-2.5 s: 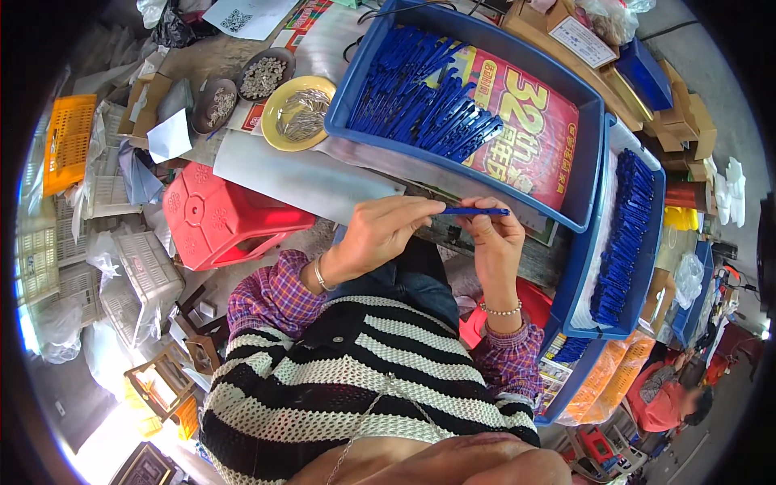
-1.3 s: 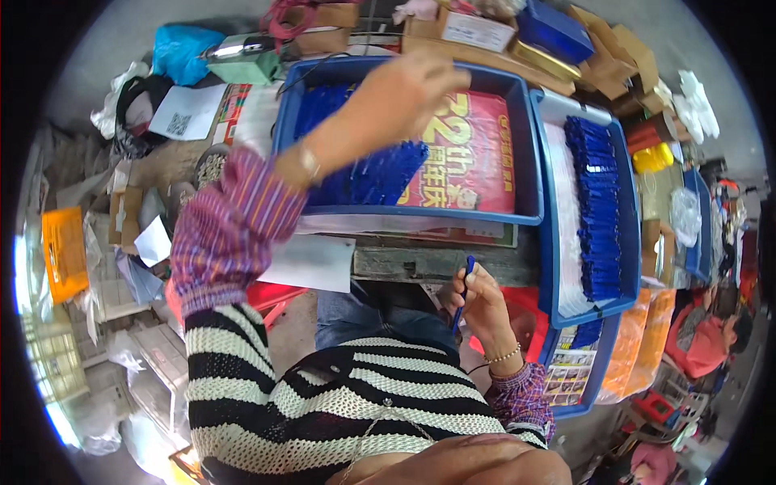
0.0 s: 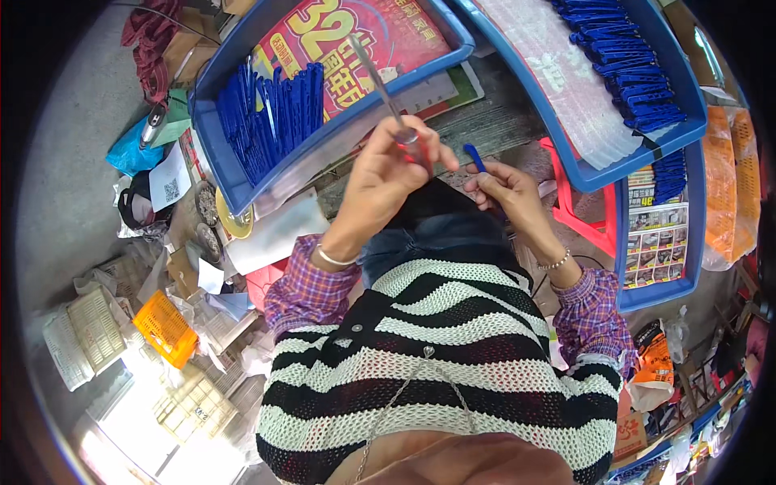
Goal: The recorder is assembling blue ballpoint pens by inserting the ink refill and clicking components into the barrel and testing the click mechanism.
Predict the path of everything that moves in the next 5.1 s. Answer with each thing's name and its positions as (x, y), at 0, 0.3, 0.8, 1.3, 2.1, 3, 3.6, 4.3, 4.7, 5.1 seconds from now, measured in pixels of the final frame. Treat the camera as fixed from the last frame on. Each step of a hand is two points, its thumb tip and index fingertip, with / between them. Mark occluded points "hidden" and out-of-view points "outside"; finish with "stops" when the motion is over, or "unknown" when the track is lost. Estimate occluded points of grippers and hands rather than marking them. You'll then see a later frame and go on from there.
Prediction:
blue plastic pen barrel: (478, 164) (473, 167) (471, 166) (470, 165) (478, 154) (478, 154) (429, 207) (418, 228) (421, 224) (401, 228)
red-handled screwdriver: (390, 107) (426, 145) (415, 138) (405, 130) (406, 182) (410, 177) (289, 5) hidden outside outside
left hand: (427, 165)/(423, 134) (461, 168)/(455, 148) (472, 176)/(473, 170) (453, 152)/(449, 140) (395, 207)/(406, 183) (388, 202)/(406, 175) (246, 133)/(241, 114) outside outside (193, 198)/(189, 188)
right hand: (479, 174)/(469, 172) (471, 171)/(461, 175) (469, 174)/(459, 177) (469, 172)/(460, 175) (489, 163)/(478, 173) (483, 164)/(475, 176) (436, 207)/(431, 217) (424, 229)/(426, 234) (429, 233)/(424, 224) (410, 239)/(405, 227)

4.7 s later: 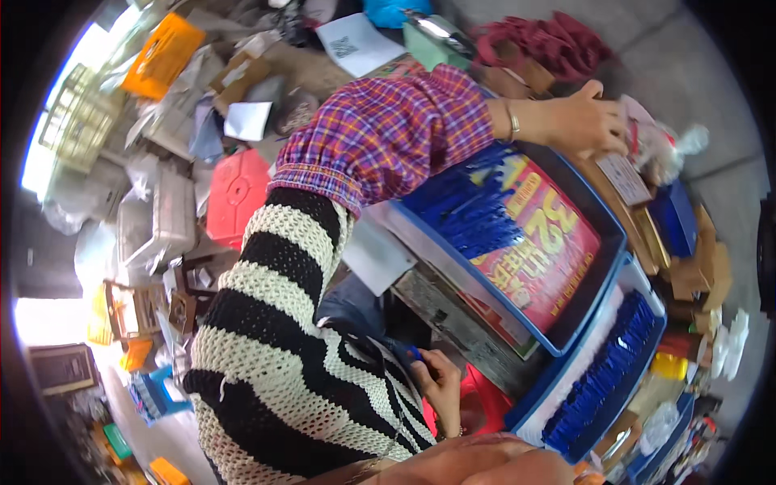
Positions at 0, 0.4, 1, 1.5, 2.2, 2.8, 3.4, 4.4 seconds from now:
blue plastic pen barrel: (416, 354) (408, 343) (402, 343) (403, 345) (410, 337) (379, 329) (371, 360) (412, 344)
thin silver metal pin: hidden hidden hidden hidden hidden (320, 237) hidden (382, 321)
left hand: (597, 150)/(617, 156) (364, 103)/(376, 96) (370, 172)/(380, 161) (366, 165)/(370, 160) (346, 187)/(353, 176) (319, 248)/(326, 236) (340, 299)/(347, 289) (381, 320)/(384, 315)
right hand: (415, 364)/(415, 355) (405, 354)/(409, 345) (398, 356)/(401, 345) (401, 357)/(402, 347) (405, 347)/(403, 339) (378, 341)/(377, 332) (370, 369)/(366, 360) (426, 353)/(425, 350)

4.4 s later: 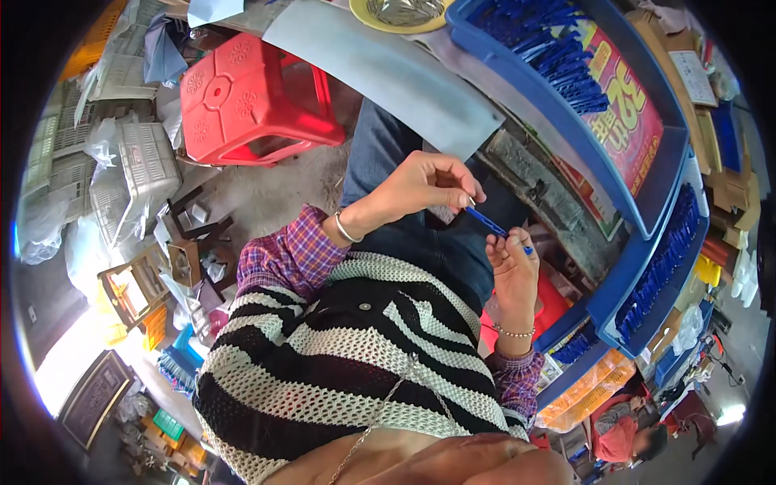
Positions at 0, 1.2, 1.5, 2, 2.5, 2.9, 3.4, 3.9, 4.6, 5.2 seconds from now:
blue plastic pen barrel: (495, 228) (480, 237) (479, 238) (480, 251) (484, 263) (488, 250) (481, 231) (465, 226) (451, 226) (436, 217)
thin silver metal pin: (470, 201) (477, 219) (476, 223) hidden hidden hidden hidden hidden hidden hidden
left hand: (470, 200)/(471, 194) (471, 216)/(473, 211) (470, 224)/(472, 219) (473, 240)/(487, 231) (478, 255)/(492, 247) (480, 242)/(497, 232) (447, 166)/(456, 153) (318, 7)/outside outside outside
right hand: (514, 238)/(511, 234) (484, 246)/(480, 238) (484, 247)/(474, 241) (488, 254)/(473, 254) (492, 262)/(476, 260) (494, 249)/(478, 249) (486, 233)/(471, 235) (468, 226)/(456, 227) (456, 229)/(443, 230) (443, 226)/(428, 231)

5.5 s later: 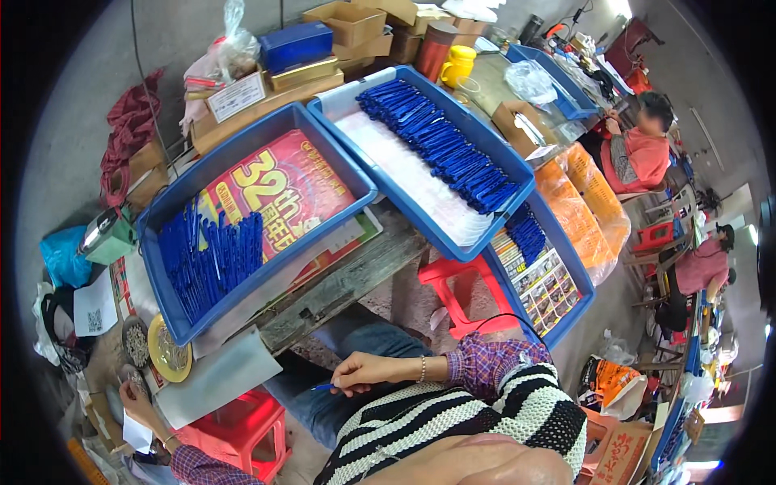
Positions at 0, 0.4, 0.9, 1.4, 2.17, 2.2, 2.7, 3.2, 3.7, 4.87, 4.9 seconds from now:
blue plastic pen barrel: (326, 387) (336, 386) (341, 387) (348, 379) (351, 368) (348, 368) (328, 370) (328, 373) (326, 379) (325, 367) (325, 367)
left hand: (130, 384)/(127, 381) (134, 373)/(135, 374) (195, 362)/(195, 364) (235, 359)/(230, 350) (270, 370)/(266, 364) (269, 369)/(266, 362) (270, 377)/(267, 371) (291, 380)/(289, 375) (317, 389)/(314, 381) (322, 381)/(318, 372) (322, 381)/(318, 371)
right hand: (334, 384)/(338, 395) (345, 384)/(345, 394) (352, 385)/(352, 395) (356, 378)/(356, 388) (356, 369)/(357, 377) (354, 368)/(355, 376) (332, 368)/(332, 372) (335, 369)/(330, 367) (338, 374)/(326, 370) (339, 358)/(325, 356) (338, 357)/(325, 356)

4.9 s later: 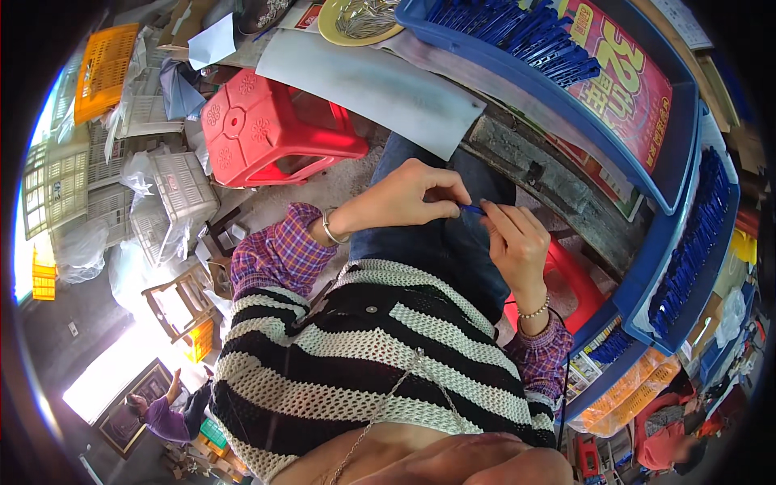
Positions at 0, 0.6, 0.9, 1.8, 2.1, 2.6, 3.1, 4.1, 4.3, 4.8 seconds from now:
blue plastic pen barrel: (473, 210) (474, 217) (461, 202) (388, 129) (375, 124) (353, 125) (364, 117) (382, 113) (383, 113) (375, 96)
left hand: (454, 213)/(462, 203) (460, 225)/(469, 216) (458, 202)/(463, 194) (377, 136)/(383, 127) (371, 129)/(376, 120) (352, 128)/(356, 121) (357, 121)/(362, 115) (375, 116)/(383, 113) (376, 116)/(383, 113) (372, 101)/(377, 96)
right hand: (490, 220)/(488, 205) (483, 225)/(478, 216) (472, 225)/(469, 212) (416, 136)/(403, 131) (412, 116)/(404, 106) (454, 67)/(444, 46) outside outside outside outside

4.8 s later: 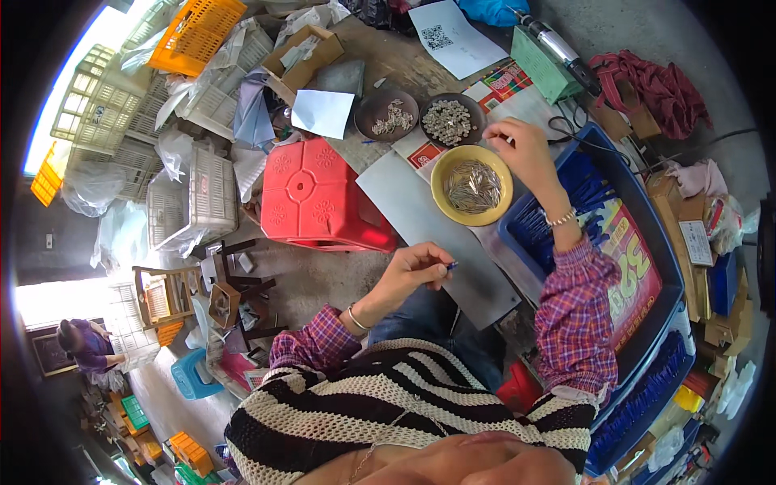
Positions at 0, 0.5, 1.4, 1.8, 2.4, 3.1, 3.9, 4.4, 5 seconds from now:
blue plastic pen barrel: (450, 266) (504, 290) (517, 327) (517, 326) (516, 326) (518, 330) (523, 332) (522, 333) (520, 341)
tiny silver metal fitting: (485, 139) (520, 321) (523, 325) (521, 322) (519, 324) (521, 329) hidden hidden hidden
left hand: (446, 269)/(451, 266) (496, 292)/(503, 286) (507, 326)/(518, 322) (506, 324)/(519, 321) (506, 326)/(518, 323) (510, 331)/(519, 327) (513, 332)/(524, 328) (512, 333)/(522, 329) (512, 344)/(518, 342)
right hand: (497, 143)/(494, 138) (521, 325)/(521, 319) (522, 332)/(519, 324) (521, 329)/(519, 321) (519, 332)/(518, 324) (519, 336)/(519, 329) (529, 332)/(526, 328) (526, 333)/(526, 326) (522, 340)/(524, 337)

